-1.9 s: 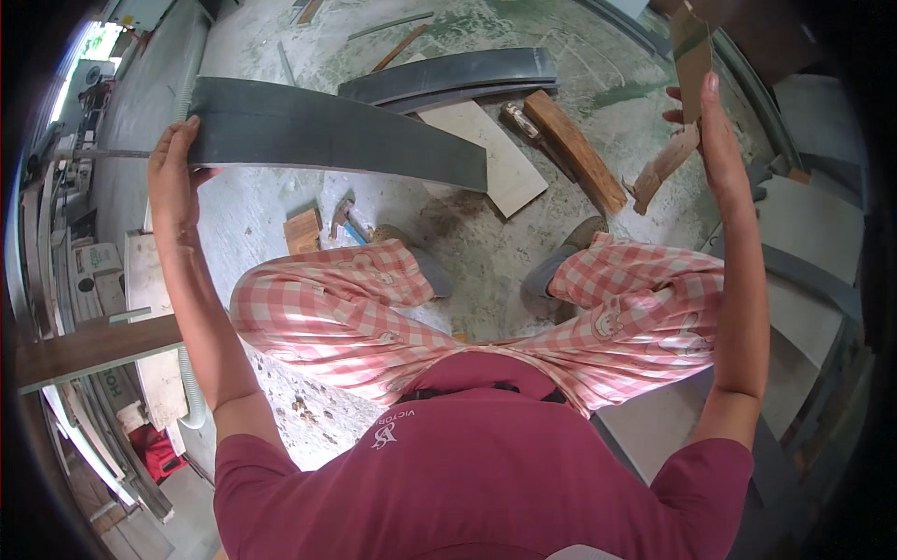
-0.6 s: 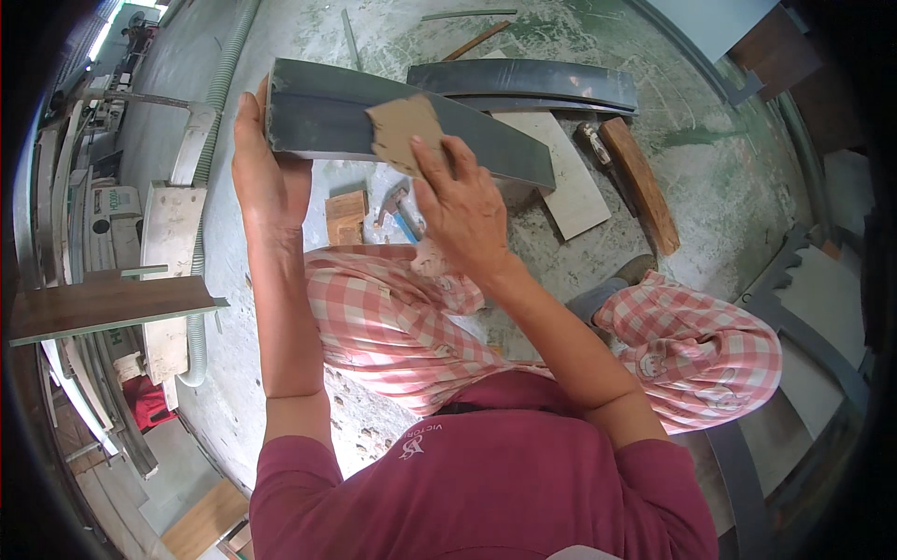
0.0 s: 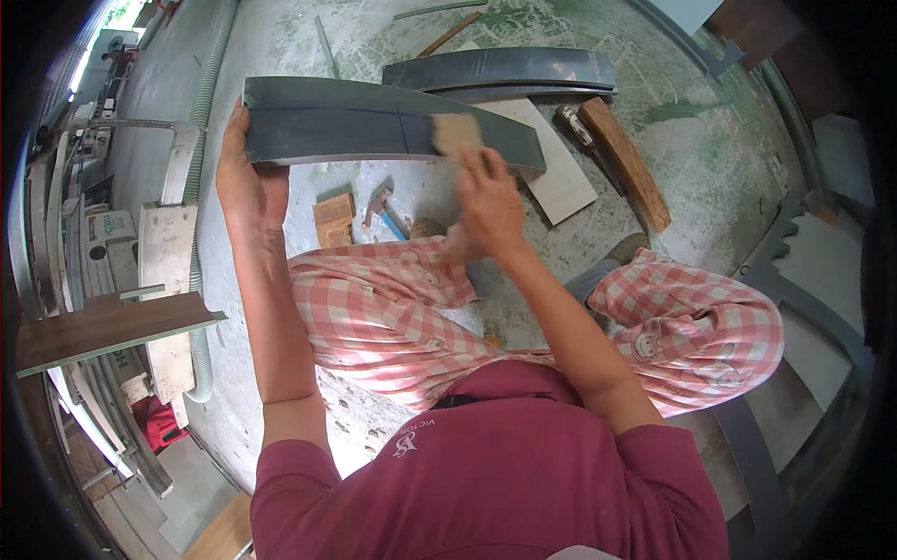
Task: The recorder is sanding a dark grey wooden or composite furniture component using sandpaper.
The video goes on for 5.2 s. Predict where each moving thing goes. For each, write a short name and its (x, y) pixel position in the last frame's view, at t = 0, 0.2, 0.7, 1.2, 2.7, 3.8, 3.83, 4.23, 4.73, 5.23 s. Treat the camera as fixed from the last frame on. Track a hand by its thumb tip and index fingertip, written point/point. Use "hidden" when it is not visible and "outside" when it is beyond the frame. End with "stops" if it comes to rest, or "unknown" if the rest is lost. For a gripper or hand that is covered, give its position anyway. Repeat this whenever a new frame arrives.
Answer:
torn brown sandpaper strip: (460, 151) (532, 186) (262, 104) (482, 153) (490, 159) (443, 145) (434, 142) (461, 142) (503, 159) (347, 130)
left hand: (238, 114)/(253, 95) (241, 113)/(254, 93) (211, 114)/(252, 87) (217, 112)/(260, 95) (232, 110)/(257, 98) (196, 115)/(263, 89) (197, 114)/(264, 88) (193, 115)/(261, 90) (198, 110)/(261, 89) (192, 124)/(262, 90)
right hand: (464, 181)/(465, 154) (532, 175)/(535, 166) (281, 143)/(279, 107) (479, 132)/(482, 122) (502, 169)/(503, 153) (435, 180)/(438, 144) (427, 181)/(430, 145) (465, 171)/(469, 143) (504, 172)/(510, 152) (375, 168)/(363, 137)

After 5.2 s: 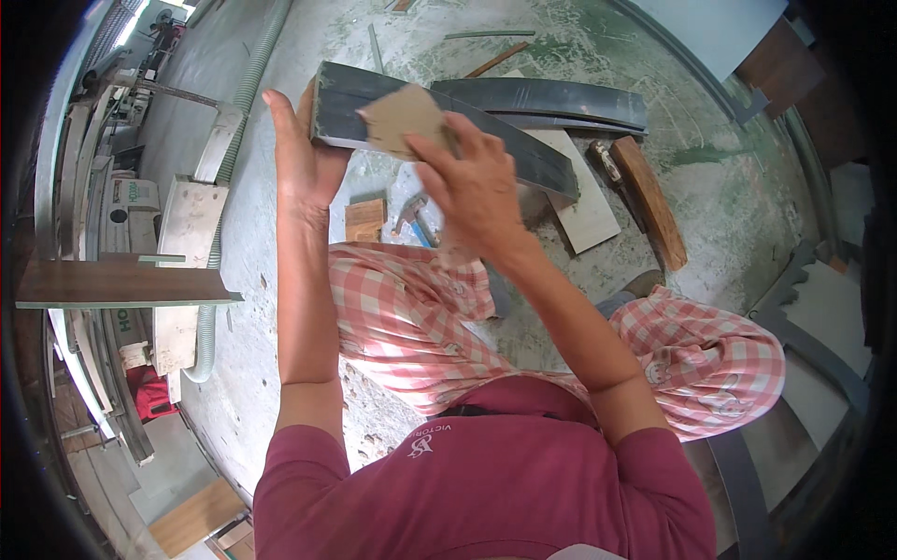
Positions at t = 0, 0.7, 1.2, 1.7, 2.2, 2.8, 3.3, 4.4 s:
curved dark grey panel: (448, 123) (485, 138) (459, 129) (458, 130) (469, 124) (468, 127) (453, 132) (428, 150)
torn brown sandpaper strip: (409, 129) (369, 93) (564, 187) (536, 174) (405, 125) (410, 136) (478, 153) (521, 193)
left hand: (266, 91)/(333, 77) (279, 86)/(349, 71) (326, 91)/(345, 83) (317, 90)/(337, 86) (308, 86)/(340, 85) (309, 82)/(342, 79) (318, 89)/(342, 88) (301, 134)/(309, 119)
right hand: (430, 169)/(424, 138) (377, 128)/(370, 97) (558, 162)/(561, 159) (538, 168)/(539, 159) (421, 162)/(420, 134) (431, 181)/(427, 147) (498, 191)/(500, 164) (529, 198)/(530, 184)

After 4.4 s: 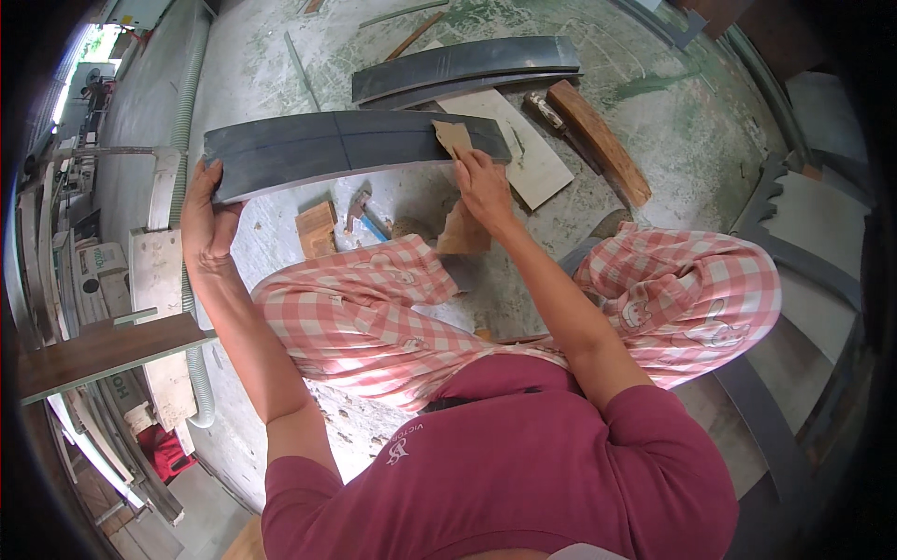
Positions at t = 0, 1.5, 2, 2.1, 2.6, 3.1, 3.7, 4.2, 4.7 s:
curved dark grey panel: (343, 141) (372, 131) (365, 127) (364, 128) (354, 129) stops
torn brown sandpaper strip: (457, 161) (506, 177) (460, 135) (501, 181) (478, 161) (414, 141) (464, 152) (418, 142) (370, 147)
left hand: (215, 161)/(221, 144) (222, 155)/(216, 123) (221, 146)/(216, 122) (218, 146)/(211, 125) (213, 144)/(212, 132) (203, 138)/(220, 126) (197, 136)/(217, 126) (196, 130)/(218, 120) (195, 131)/(214, 118)
right hand: (466, 164)/(465, 150) (521, 139)/(520, 131) (471, 143)/(471, 125) (500, 147)/(500, 138) (477, 166)/(481, 152) (426, 180)/(426, 149) (468, 177)/(473, 157) (428, 176)/(432, 147) (397, 181)/(397, 147)

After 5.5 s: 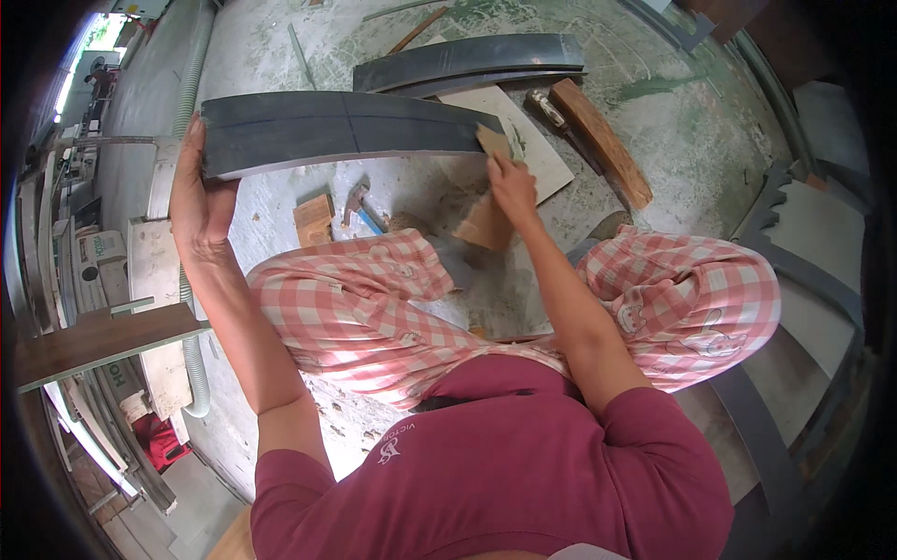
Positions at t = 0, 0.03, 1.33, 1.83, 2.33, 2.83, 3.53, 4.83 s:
curved dark grey panel: (350, 123) (350, 123) (351, 121) (350, 123) (353, 122) (323, 90) (365, 92) (319, 87)
torn brown sandpaper strip: (492, 175) (496, 178) (485, 162) (493, 165) (484, 160) (470, 165) (282, 72) (438, 192)
right hand: (486, 161)/(490, 152) (491, 162)/(495, 155) (480, 147)/(482, 137) (485, 156)/(488, 146) (480, 159)/(486, 147) (462, 147)/(468, 125) (339, 83)/(289, 84) (457, 208)/(442, 193)

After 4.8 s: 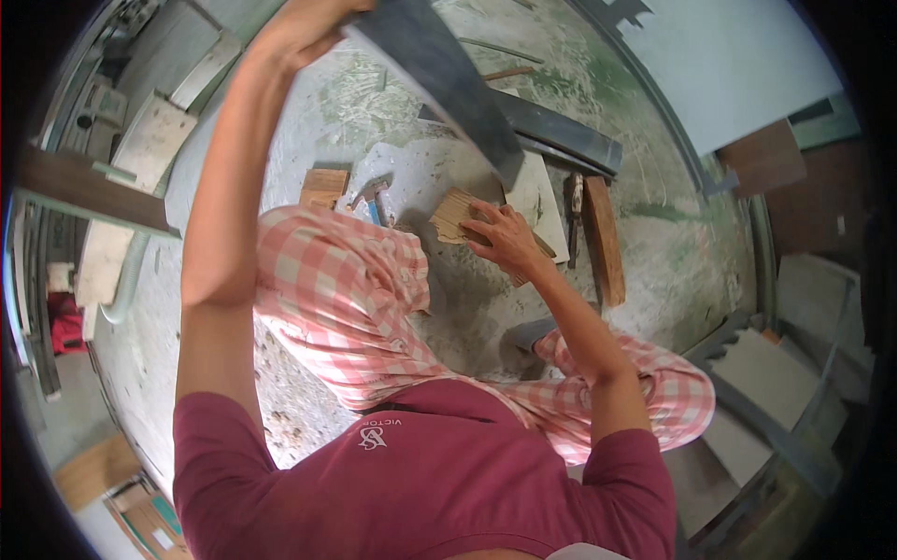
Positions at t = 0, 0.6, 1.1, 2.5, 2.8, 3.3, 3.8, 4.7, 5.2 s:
curved dark grey panel: (448, 81) (424, 121) (445, 120) (420, 114) (398, 110) (408, 107) stops
torn brown sandpaper strip: (465, 221) (562, 197) (411, 77) (350, 70) (438, 148) (457, 206) (438, 167) (353, 92) (460, 183)
left hand: (362, 6)/outside (308, 77)/(336, 54) (326, 67)/(354, 43) (306, 36)/(313, 48) (292, 46)/(302, 52) (310, 33)/(315, 38) (298, 37)/(311, 43) (290, 23)/(327, 42) (316, 37)/(325, 44)
right hand: (474, 242)/(468, 224) (547, 177)/(541, 164) (408, 119)/(420, 79) (346, 108)/(357, 76) (437, 135)/(440, 126) (472, 184)/(478, 182) (435, 171)/(438, 154) (357, 137)/(355, 105) (458, 175)/(462, 163)

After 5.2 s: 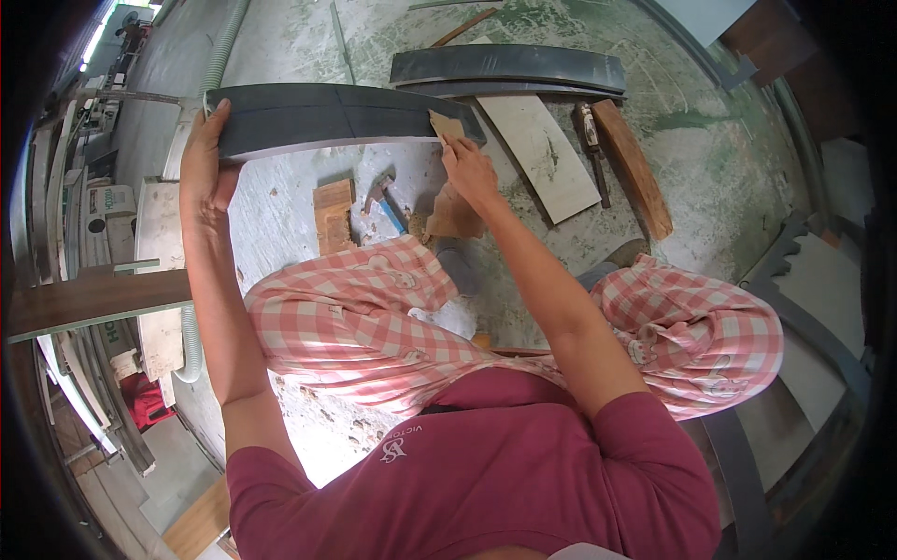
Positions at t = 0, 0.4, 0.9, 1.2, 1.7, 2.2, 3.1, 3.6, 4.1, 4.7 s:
curved dark grey panel: (345, 115) (346, 107) (353, 105) (377, 106) (394, 88) (361, 112) (344, 165) (351, 150) (357, 150) (360, 141)
torn brown sandpaper strip: (450, 157) (480, 208) (493, 235) (504, 239) (512, 245) (508, 244) (334, 155) (479, 205) (445, 174) (311, 179)
left hand: (218, 102)/(236, 98) (238, 75)/(248, 68) (243, 68)/(252, 65) (265, 64)/(271, 57) (307, 16)/(302, 4) (255, 62)/(262, 49) (213, 163)/(217, 147) (210, 141)/(220, 128) (204, 133)/(221, 123) (198, 120)/(224, 111)
right hand: (444, 151)/(445, 136) (480, 176)/(485, 164) (491, 202)/(494, 192) (500, 207)/(504, 197) (508, 209)/(513, 199) (507, 209)/(514, 199) (365, 182)/(359, 155) (479, 173)/(477, 167) (448, 177)/(450, 161) (341, 218)/(335, 175)

